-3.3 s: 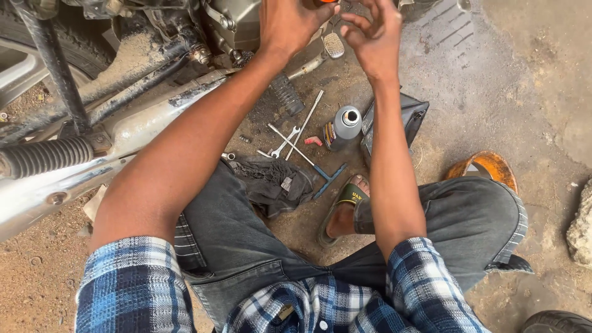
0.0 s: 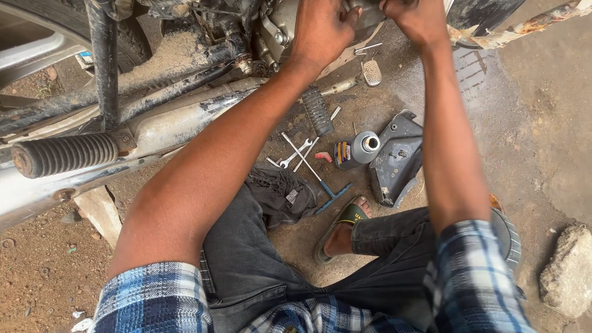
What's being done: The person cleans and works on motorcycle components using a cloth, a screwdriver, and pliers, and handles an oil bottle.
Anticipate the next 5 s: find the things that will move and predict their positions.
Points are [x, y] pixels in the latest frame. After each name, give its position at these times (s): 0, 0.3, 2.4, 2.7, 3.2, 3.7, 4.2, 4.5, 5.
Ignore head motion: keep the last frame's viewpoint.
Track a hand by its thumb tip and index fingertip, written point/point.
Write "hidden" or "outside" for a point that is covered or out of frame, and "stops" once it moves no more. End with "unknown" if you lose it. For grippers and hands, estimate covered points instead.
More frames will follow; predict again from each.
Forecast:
black bottle cap: hidden hidden [409, 66] [373, 139] [364, 146] stops
right hand: [385, 6]/[390, 2] [361, 6]/outside [413, 76]/[419, 68] [375, 148]/[371, 131] [375, 150]/[358, 139] [363, 154]/[366, 142] [360, 145]/[370, 135] [362, 153]/[366, 139] [361, 143]/[373, 137]

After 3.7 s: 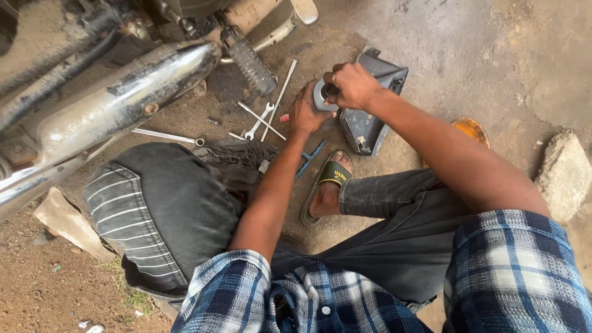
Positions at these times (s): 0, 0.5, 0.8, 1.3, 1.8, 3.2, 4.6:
grey plastic oil bottle: [322, 96] [321, 97] [322, 95] [323, 95] [326, 93] [294, 80] [355, 20]
black bottle cap: [329, 91] [328, 91] [329, 90] [330, 90] [331, 88] [336, 73] [352, 54]
dark grey cloth rag: [239, 162] [239, 162] [239, 162] [239, 162] [239, 162] [239, 162] [250, 169]
left hand: [334, 115]/[318, 79] [332, 113]/[318, 78] [333, 113]/[318, 80] [335, 112]/[319, 78] [337, 108]/[320, 76] [325, 79]/[320, 61] [218, 153]/[214, 151]
right hand: [330, 100]/[331, 86] [324, 91]/[333, 78] [327, 99]/[329, 83] [325, 89]/[337, 79] [329, 90]/[333, 77] [320, 75]/[348, 87] [264, 88]/[265, 82]

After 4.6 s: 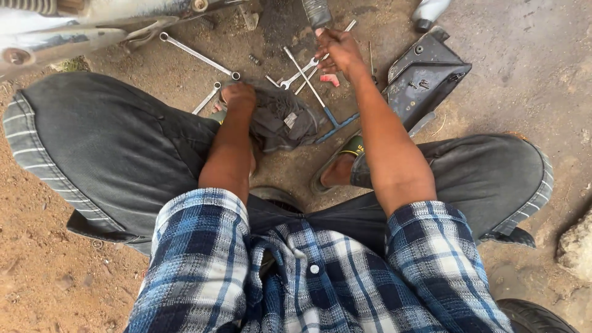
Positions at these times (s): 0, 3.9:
dark grey cloth rag: [280, 117] outside
left hand: [253, 98]/[250, 95] outside
right hand: [320, 36]/[322, 34] outside

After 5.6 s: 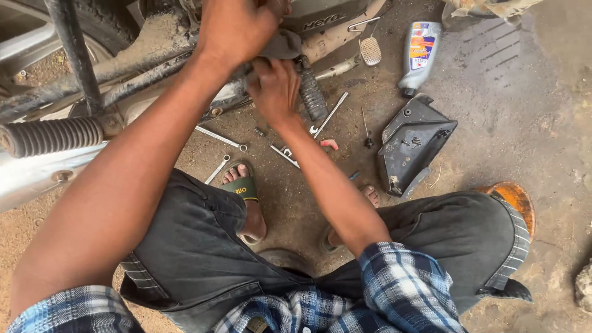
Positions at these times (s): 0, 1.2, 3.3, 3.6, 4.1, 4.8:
dark grey cloth rag: [280, 44] [342, 40] hidden hidden [361, 114] [380, 87]
oil dipstick with black knob: [366, 130] [366, 130] [353, 132] [366, 131] [373, 114] [397, 51]
right hand: [258, 75]/[256, 64] [342, 38]/[351, 32] [351, 149]/[360, 135] [360, 128]/[372, 128] unknown

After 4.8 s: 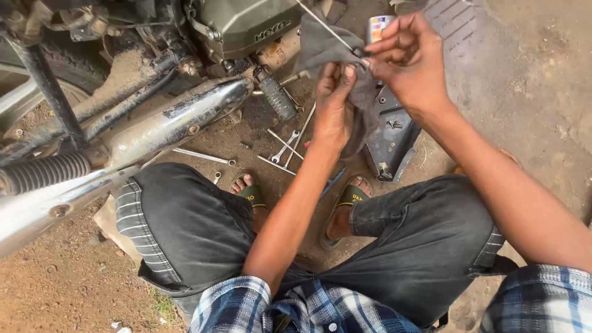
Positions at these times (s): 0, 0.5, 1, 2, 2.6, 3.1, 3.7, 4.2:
dark grey cloth rag: [338, 74] [341, 57] [328, 55] [323, 47] [329, 54] [291, 48] [260, 59] [322, 53]
oil dipstick with black knob: [337, 35] [301, 41] [300, 38] [293, 39] [282, 36] [327, 76] [337, 71] [342, 66]
left hand: [351, 68]/[351, 57] [337, 67]/[345, 68] [314, 57]/[331, 61] [332, 64]/[342, 58] [321, 59]/[336, 55] [265, 40]/[288, 44] [213, 50]/[231, 43] [290, 44]/[298, 39]
right hand: [368, 58]/[386, 39] [357, 81]/[357, 72] [344, 80]/[338, 72] [352, 80]/[360, 79] [347, 81]/[352, 76] [355, 96]/[372, 98] [367, 100]/[367, 103] [365, 78]/[362, 98]

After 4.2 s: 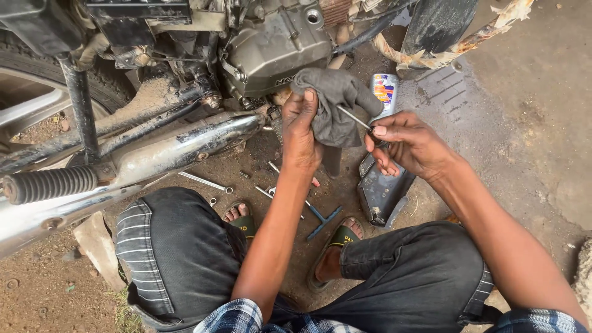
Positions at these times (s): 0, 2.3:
dark grey cloth rag: [337, 104] [261, 144]
oil dipstick with black knob: [359, 121] [305, 14]
left hand: [308, 93]/[316, 89] [299, 105]/[285, 107]
right hand: [376, 131]/[371, 149] [318, 10]/[322, 7]

